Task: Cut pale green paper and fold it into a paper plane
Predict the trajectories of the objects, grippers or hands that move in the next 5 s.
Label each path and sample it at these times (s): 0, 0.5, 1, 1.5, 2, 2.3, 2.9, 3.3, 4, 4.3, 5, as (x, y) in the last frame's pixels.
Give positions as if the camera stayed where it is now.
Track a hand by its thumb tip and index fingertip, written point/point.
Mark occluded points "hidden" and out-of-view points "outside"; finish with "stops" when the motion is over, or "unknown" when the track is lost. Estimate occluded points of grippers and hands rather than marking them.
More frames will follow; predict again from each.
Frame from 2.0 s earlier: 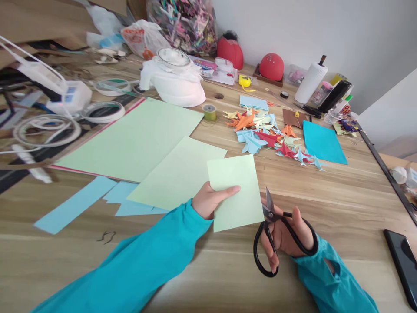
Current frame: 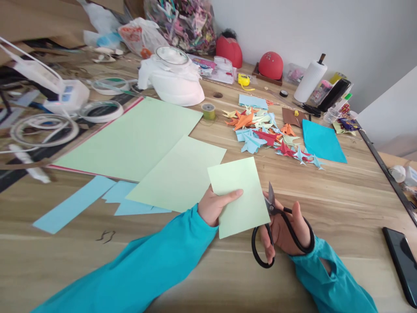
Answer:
black-handled scissors: (278, 224) (281, 226) (281, 225) (281, 229) (282, 226) (283, 224) (284, 223) (284, 222) (285, 221) (286, 218) (286, 217)
pale green paper piece: (240, 197) (242, 203) (241, 202) (242, 209) (241, 207) (245, 212) (248, 220) (248, 223) (248, 225) (250, 226) (251, 235)
left hand: (245, 189)/(241, 179) (243, 186)/(246, 180) (242, 190)/(240, 180) (244, 192)/(244, 183) (243, 193)/(245, 183) (245, 197)/(246, 183) (248, 204)/(252, 192) (245, 194)/(247, 192) (245, 196)/(248, 197) (247, 197)/(251, 197) (246, 199)/(252, 200)
right hand: (295, 196)/(257, 193) (296, 198)/(258, 195) (297, 196)/(258, 193) (295, 201)/(254, 198) (298, 196)/(257, 195) (298, 196)/(257, 195) (297, 197)/(256, 200) (298, 197)/(255, 202) (299, 195)/(258, 197) (299, 195)/(260, 195) (299, 198)/(261, 195)

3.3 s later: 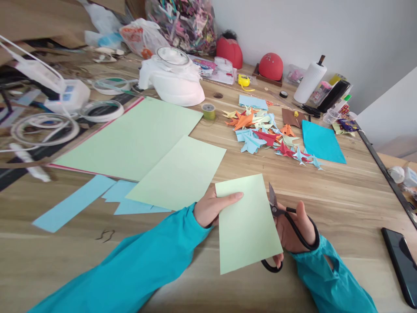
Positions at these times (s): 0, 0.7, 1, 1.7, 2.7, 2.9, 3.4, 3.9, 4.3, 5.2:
pale green paper piece: (248, 223) (247, 225) (249, 226) (250, 235) (251, 233) (252, 234) (252, 236) (251, 243) stops
left hand: (244, 194)/(247, 192) (245, 196)/(248, 196) (247, 196)/(251, 197) (246, 199)/(252, 200) (244, 195)/(247, 200) (245, 196)/(247, 200) (245, 197)/(250, 200) (249, 201)/(252, 202) (248, 202)/(252, 204) (249, 200)/(248, 207)
right hand: (297, 197)/(255, 202) (298, 195)/(257, 197) (298, 195)/(260, 195) (298, 198)/(261, 195) (300, 197)/(264, 190) (300, 197)/(264, 191) (300, 197)/(264, 191) (300, 197)/(263, 192) (301, 197)/(263, 192) (301, 197)/(266, 187)

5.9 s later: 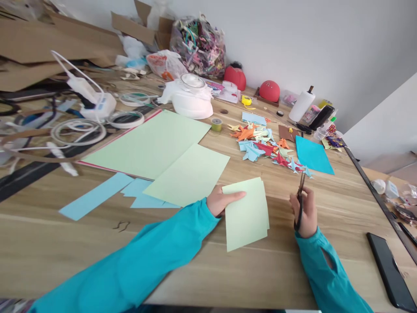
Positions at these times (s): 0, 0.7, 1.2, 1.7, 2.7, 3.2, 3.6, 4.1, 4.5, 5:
black-handled scissors: (300, 200) (310, 204) (317, 208) stops
pale green paper piece: (246, 213) (240, 219) (219, 206) (213, 191) (208, 181) stops
pale green paper piece: (266, 209) (270, 211) (263, 198) (265, 200) (261, 204) (255, 189) (253, 183) (258, 183) (260, 193) (257, 192)
left hand: (248, 194)/(245, 195) (250, 203)/(247, 195) (226, 186)/(234, 177) (226, 193)/(231, 184) (245, 187)/(246, 193) (242, 187)/(243, 187) (237, 185)/(242, 185) (239, 186)/(243, 187) (244, 192)/(242, 195) (240, 189)/(239, 194)
right hand: (291, 195)/(297, 188) (310, 205)/(314, 198) (273, 194)/(274, 183) (275, 194)/(276, 185) (276, 197)/(279, 187) (282, 197)/(282, 186) (272, 200)/(265, 198) (278, 198)/(275, 196) (277, 197)/(278, 199) (275, 199)/(280, 209)

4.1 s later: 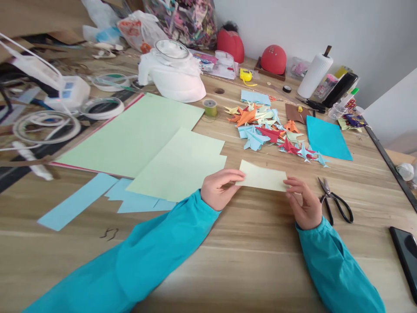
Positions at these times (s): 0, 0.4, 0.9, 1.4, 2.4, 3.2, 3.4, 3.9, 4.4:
pale green paper piece: (263, 177) (266, 187) (263, 186) (263, 188) (263, 194) stops
left hand: (241, 182)/(245, 183) (246, 188)/(245, 191) (243, 185)/(242, 190) (243, 184)/(242, 188) (266, 234)/(263, 200) (268, 233)/(263, 200) stops
right hand: (287, 194)/(284, 192) (285, 192)/(287, 193) (284, 193)/(290, 205) (282, 195)/(286, 197) (283, 195)/(284, 191) (283, 195)/(285, 190) (283, 194)/(284, 190) stops

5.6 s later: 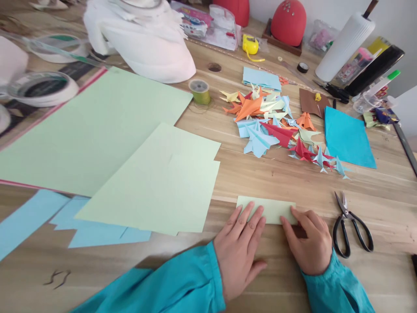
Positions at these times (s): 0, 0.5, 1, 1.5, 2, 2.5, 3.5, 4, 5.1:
pale green paper piece: (267, 210) (267, 209) (267, 207) (268, 210) (269, 208) (270, 208) (270, 210) (268, 208) (270, 203)
left hand: (271, 263)/(266, 219) (273, 257)/(266, 217) (276, 252)/(275, 214) (283, 256)/(280, 218) (284, 256)/(275, 217) (271, 249)/(267, 213) (254, 246)/(250, 213) (267, 245)/(267, 216) (265, 215)/(258, 213)
right hand: (284, 219)/(290, 210) (285, 218)/(290, 208) (289, 212)/(289, 207) (288, 222)/(292, 205) (279, 232)/(276, 223) (272, 233)/(271, 221) (262, 236)/(267, 218) (281, 233)/(279, 225) (270, 221)/(267, 215)

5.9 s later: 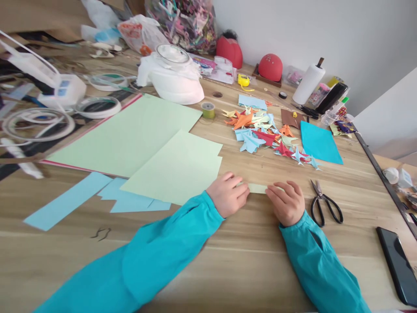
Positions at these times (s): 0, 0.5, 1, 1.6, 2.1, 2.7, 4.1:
pale green paper piece: (257, 189) (258, 187) (259, 189) (256, 195) (252, 189) (257, 214) (265, 239)
left hand: (250, 192)/(248, 191) (248, 190)/(250, 184) (252, 194)/(253, 195) (247, 191)/(249, 194) (248, 178)/(246, 181) (257, 189)/(252, 202) (248, 207)/(248, 214)
right hand: (274, 194)/(264, 193) (275, 192)/(267, 191) (270, 196)/(264, 194) (271, 195)/(267, 193) (271, 192)/(271, 194) (261, 200)/(263, 204) (256, 214)/(255, 219)

